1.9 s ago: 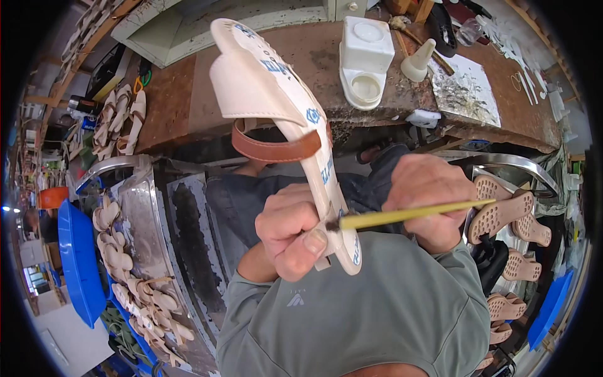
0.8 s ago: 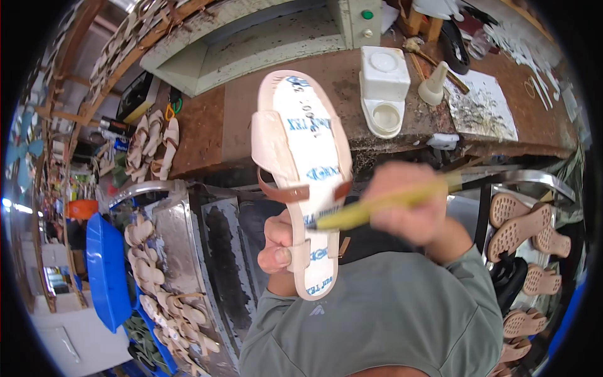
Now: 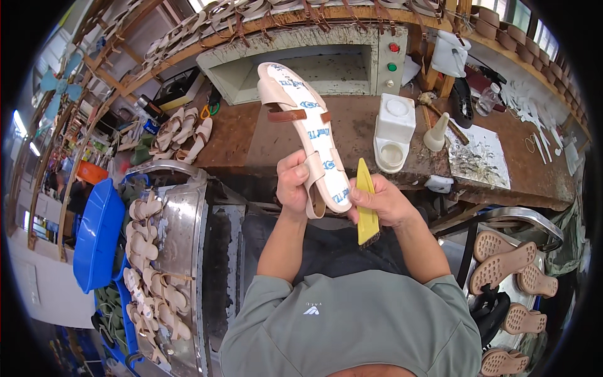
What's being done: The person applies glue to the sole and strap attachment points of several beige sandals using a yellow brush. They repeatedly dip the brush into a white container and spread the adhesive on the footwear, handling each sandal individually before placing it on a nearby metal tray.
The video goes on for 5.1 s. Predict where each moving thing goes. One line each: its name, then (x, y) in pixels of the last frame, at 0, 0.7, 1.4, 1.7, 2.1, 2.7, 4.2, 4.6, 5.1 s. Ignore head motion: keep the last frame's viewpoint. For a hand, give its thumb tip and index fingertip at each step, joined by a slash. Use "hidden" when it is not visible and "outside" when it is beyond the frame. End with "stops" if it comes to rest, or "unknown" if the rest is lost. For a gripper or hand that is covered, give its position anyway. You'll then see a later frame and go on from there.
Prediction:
yellow glue brush: (367, 205) (370, 163) (388, 32) (411, 37) outside (343, 136) (392, 166) (395, 155) (315, 158)
beige sandal with blue-printed sole: (306, 137) (293, 82) outside outside hidden hidden hidden hidden hidden
beige sandal with black-stamped sole: (141, 252) (141, 252) (141, 252) (141, 252) (141, 252) (141, 252) (140, 249) (127, 232) (316, 233)
left hand: (299, 168)/(326, 156) (296, 138)/(303, 136) outside outside outside (303, 131)/(301, 119) (146, 238)/(147, 241) (104, 231)/(108, 225) (296, 195)/(305, 197)
right hand: (351, 191)/(346, 207) (352, 160)/(358, 168) (374, 24)/(377, 31) (401, 26)/(404, 38) (309, 5)/outside (323, 164)/(299, 127) (393, 146)/(391, 158) (404, 142)/(385, 144) (311, 164)/(305, 149)

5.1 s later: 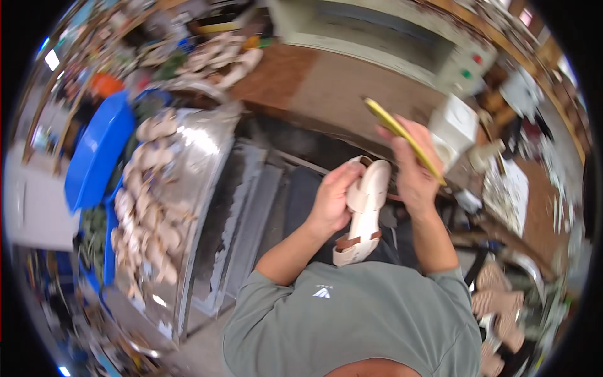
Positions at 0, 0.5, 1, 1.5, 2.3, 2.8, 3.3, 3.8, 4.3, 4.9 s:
yellow glue brush: (403, 138) (419, 158) (469, 170) (456, 172) (461, 179) (457, 184) (452, 222) (446, 212) (444, 229) (452, 244)
beige sandal with black-stamped sole: (365, 212) (391, 218) (391, 199) (398, 187) (409, 168) (425, 180) (425, 187) (420, 186) (423, 186) (425, 194)
left hand: (356, 163)/(366, 169) (381, 203)/(405, 220) (375, 181)/(393, 187) (380, 169)/(398, 174) (391, 152)/(410, 152) (403, 158)/(424, 157) (402, 162)/(423, 158) (400, 160)/(420, 154) (398, 160)/(420, 149) (403, 162)/(426, 159)
right hand: (396, 141)/(395, 123) (405, 158)/(416, 139) (466, 167)/(465, 163) (450, 170)/(451, 165) (459, 173)/(456, 173) (454, 188)/(457, 177) (452, 224)/(453, 216) (444, 218)/(446, 207) (439, 236)/(448, 223) (449, 251)/(452, 238)

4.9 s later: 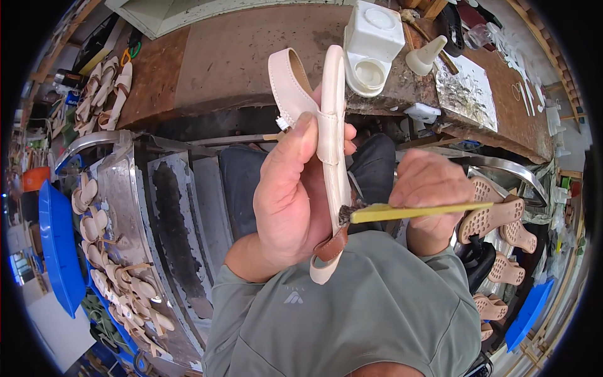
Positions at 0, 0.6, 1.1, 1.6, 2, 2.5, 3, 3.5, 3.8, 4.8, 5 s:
yellow glue brush: (413, 211) (409, 183) (398, 171) (353, 138) (382, 127) (436, 118) (403, 197) (403, 187) (407, 82) (399, 90) (386, 114)
beige sandal with black-stamped sole: (331, 167) (330, 166) (304, 151) (226, 94) (262, 83) (231, 178) (221, 181) (227, 157) (246, 83) (299, 81) (298, 94)
left hand: (285, 124)/(326, 97) (286, 130)/(334, 96) (260, 114)/(306, 78) (163, 75)/(185, 25) (245, 153)/(267, 117) (306, 204)/(315, 189) (314, 207)/(318, 182) (315, 188)/(319, 161) (266, 102)/(268, 81) (292, 121)/(316, 89) (285, 153)/(315, 136)
right hand: (411, 225)/(410, 202) (405, 189)/(407, 175) (393, 176)/(391, 155) (337, 122)/(315, 126) (366, 113)/(364, 126) (470, 83)/(424, 97) (404, 235)/(403, 209) (408, 209)/(409, 179) (401, 80)/(397, 79) (399, 89)/(395, 80) (378, 122)/(380, 103)

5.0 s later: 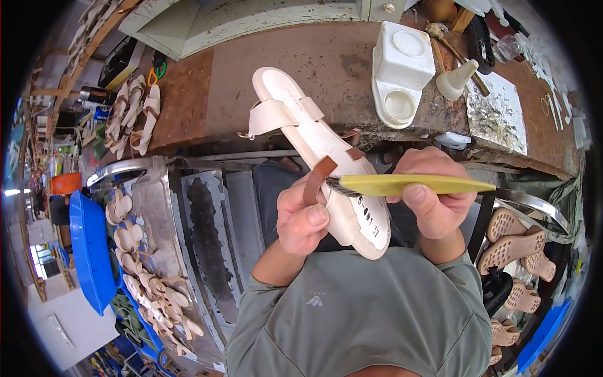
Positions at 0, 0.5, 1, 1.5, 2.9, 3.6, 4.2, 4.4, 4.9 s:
yellow glue brush: (407, 185) (412, 258) (416, 293) (428, 255) (388, 180) (392, 181) (443, 176) (401, 269) (389, 292)
beige sandal with black-stamped sole: (323, 160) (323, 206) (325, 220) (294, 202) (285, 204) (292, 237) (284, 228) (304, 226) (310, 232)
left hand: (311, 222)/(339, 203) (314, 259)/(345, 200) (313, 267)/(348, 200) (335, 279)/(335, 259) (251, 247)/(282, 188) (234, 233)/(270, 227) (304, 244)/(304, 237) (328, 246)/(331, 235) (334, 259)/(325, 240)
right hand: (399, 193)/(403, 173) (402, 268)/(410, 251) (407, 303)/(414, 287) (420, 263)/(423, 246) (401, 172)/(383, 165) (378, 146)/(371, 167) (465, 137)/(436, 156) (406, 287)/(398, 260) (384, 308)/(385, 308)

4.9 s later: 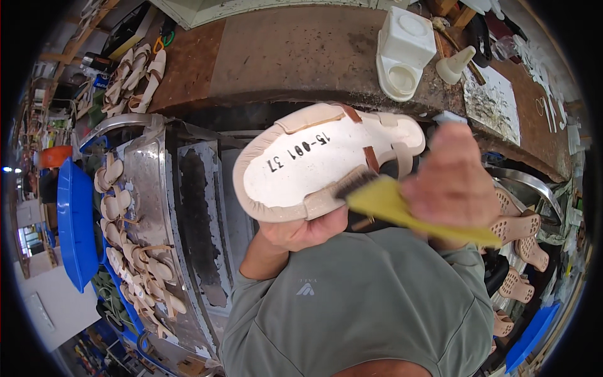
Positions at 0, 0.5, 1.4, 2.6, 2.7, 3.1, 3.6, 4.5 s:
yellow glue brush: (415, 212) (438, 194) (454, 249) (499, 179) (483, 133) (400, 149) (392, 144) (419, 93)
beige sandal with black-stamped sole: (325, 157) (338, 159) hidden (290, 152) (273, 153) (257, 125) (277, 87) (326, 89)
left hand: (346, 193)/(342, 161) (337, 195)/(330, 164) unknown
right hand: (408, 237)/(414, 227) (429, 210)/(432, 191) (451, 251)/(447, 251) (520, 194)/(506, 175) (499, 118)/(480, 110) (382, 133)/(368, 146) (378, 118)/(373, 140) (411, 93)/(410, 89)

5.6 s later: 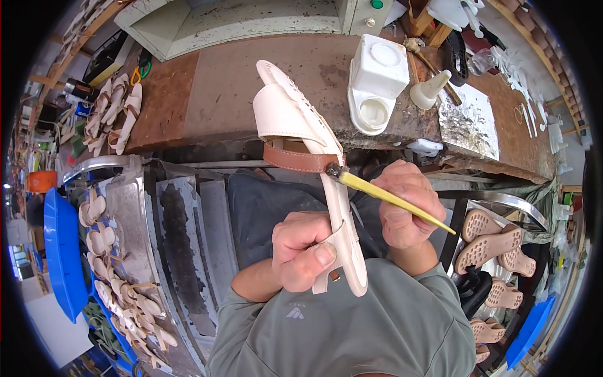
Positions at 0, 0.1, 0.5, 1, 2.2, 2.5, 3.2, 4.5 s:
yellow glue brush: (388, 198) (390, 207) (396, 236) (406, 253) (403, 235) (408, 204) (351, 239) hidden
beige sandal with black-stamped sole: (320, 167) (320, 171) (321, 179) (318, 176) (295, 197) (285, 198) (240, 231) hidden
left hand: (331, 251)/(340, 252) (332, 257)/(339, 258) (333, 268)/(335, 268) (330, 270)/(327, 267) (319, 294)/(314, 292) (300, 299)/(304, 292) (224, 306)/(253, 306) unknown
right hand: (377, 207)/(389, 190) (378, 216)/(390, 200) (381, 242)/(394, 229) (397, 260)/(401, 246) (385, 245)/(394, 229) (394, 208)/(396, 194) (322, 243)/(319, 236) unknown

